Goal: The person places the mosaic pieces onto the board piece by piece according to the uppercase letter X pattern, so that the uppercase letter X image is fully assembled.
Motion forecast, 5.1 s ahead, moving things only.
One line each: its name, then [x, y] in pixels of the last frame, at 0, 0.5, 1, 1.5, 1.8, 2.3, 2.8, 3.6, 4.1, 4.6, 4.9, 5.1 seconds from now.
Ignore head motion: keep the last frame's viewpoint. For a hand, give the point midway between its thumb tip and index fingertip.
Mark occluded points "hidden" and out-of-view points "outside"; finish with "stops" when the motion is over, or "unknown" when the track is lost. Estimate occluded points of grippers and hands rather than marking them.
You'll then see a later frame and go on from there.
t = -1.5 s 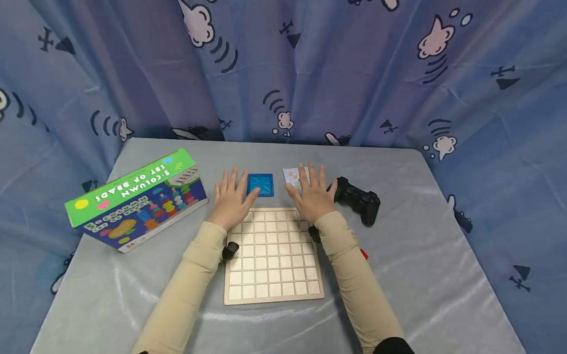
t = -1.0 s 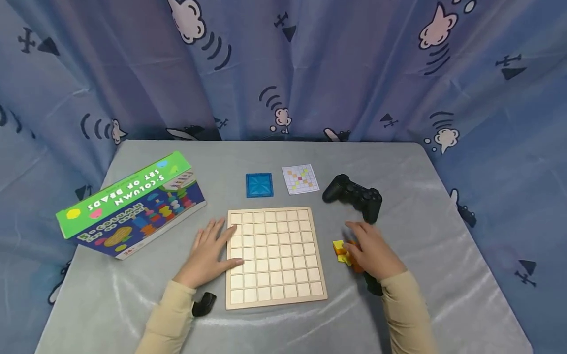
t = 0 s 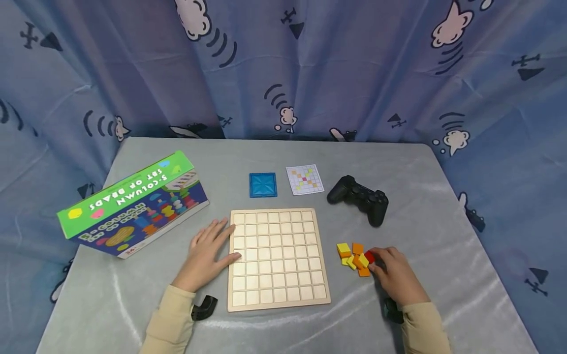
red square tile: [370, 257] [371, 258] [351, 231] [275, 218] [253, 229] stops
right hand: [378, 258] [380, 257] [360, 233] [288, 220] [267, 231] [261, 232] [261, 231] [329, 231] [374, 254] [367, 254] [367, 255] [371, 256]

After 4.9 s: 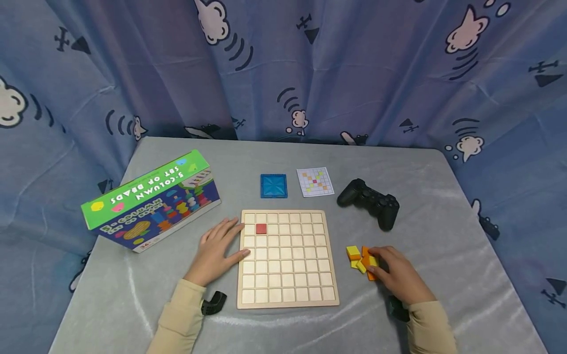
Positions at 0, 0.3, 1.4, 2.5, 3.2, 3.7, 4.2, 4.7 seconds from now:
yellow square tile: [373, 262] [375, 262] [372, 251] [308, 228] stops
right hand: [377, 259] [381, 260] [383, 247] [318, 226] [316, 227] [317, 227] [318, 227] [350, 229]

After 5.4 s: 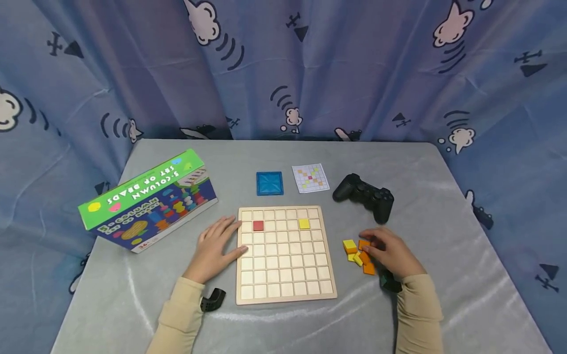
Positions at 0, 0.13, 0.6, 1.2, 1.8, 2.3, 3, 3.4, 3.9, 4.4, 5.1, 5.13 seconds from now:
orange square tile: [364, 244] [365, 245] [365, 246] [364, 240] [308, 218] [274, 236] stops
right hand: [370, 241] [372, 244] [374, 247] [372, 241] [319, 220] [287, 235] [282, 237] [282, 236] [301, 235] [361, 245] [372, 258] [372, 257]

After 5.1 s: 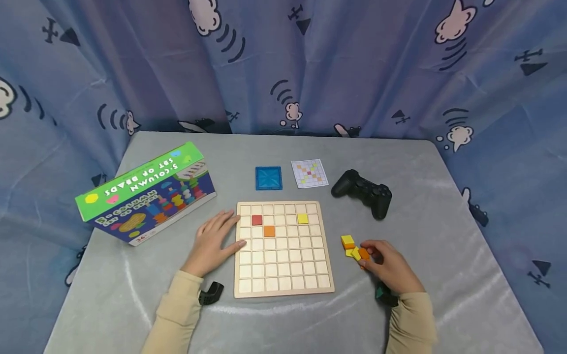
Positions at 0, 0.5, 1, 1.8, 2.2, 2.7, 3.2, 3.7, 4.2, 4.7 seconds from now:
orange square tile: [364, 254] [363, 249] [326, 233] [292, 230] stops
orange square tile: [366, 264] [366, 264] [366, 264] [366, 264] [366, 263] [366, 263] [365, 264] [316, 243] [282, 242] [281, 243]
right hand: [370, 253] [370, 249] [338, 236] [303, 232] [329, 236] [369, 267] [373, 265] [327, 248] [293, 245] [291, 243]

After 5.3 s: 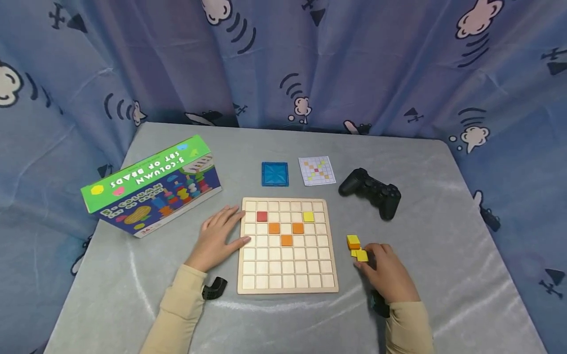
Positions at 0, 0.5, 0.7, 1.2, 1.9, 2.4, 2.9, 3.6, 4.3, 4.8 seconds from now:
yellow square tile: [362, 256] [354, 250] [316, 248] [276, 252] stops
yellow square tile: [353, 240] [353, 240] [353, 240] [353, 240] [353, 240] [353, 240] [328, 238] [300, 252] stops
orange square tile: [354, 246] [354, 246] [354, 246] [354, 246] [354, 246] [354, 246] [354, 246] [354, 246] [346, 244] [330, 242]
right hand: [367, 252] [359, 251] [324, 252] [284, 256] [286, 254] [361, 241] [339, 240] [308, 253] [356, 246] [334, 244]

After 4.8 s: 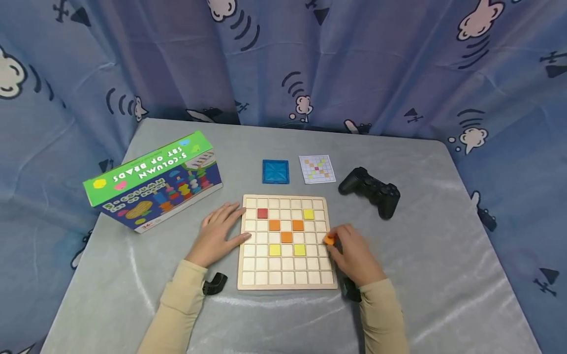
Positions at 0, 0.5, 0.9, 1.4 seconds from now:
orange square tile: [330, 240] [265, 262] stops
right hand: [334, 242] [275, 265] [271, 265] unknown

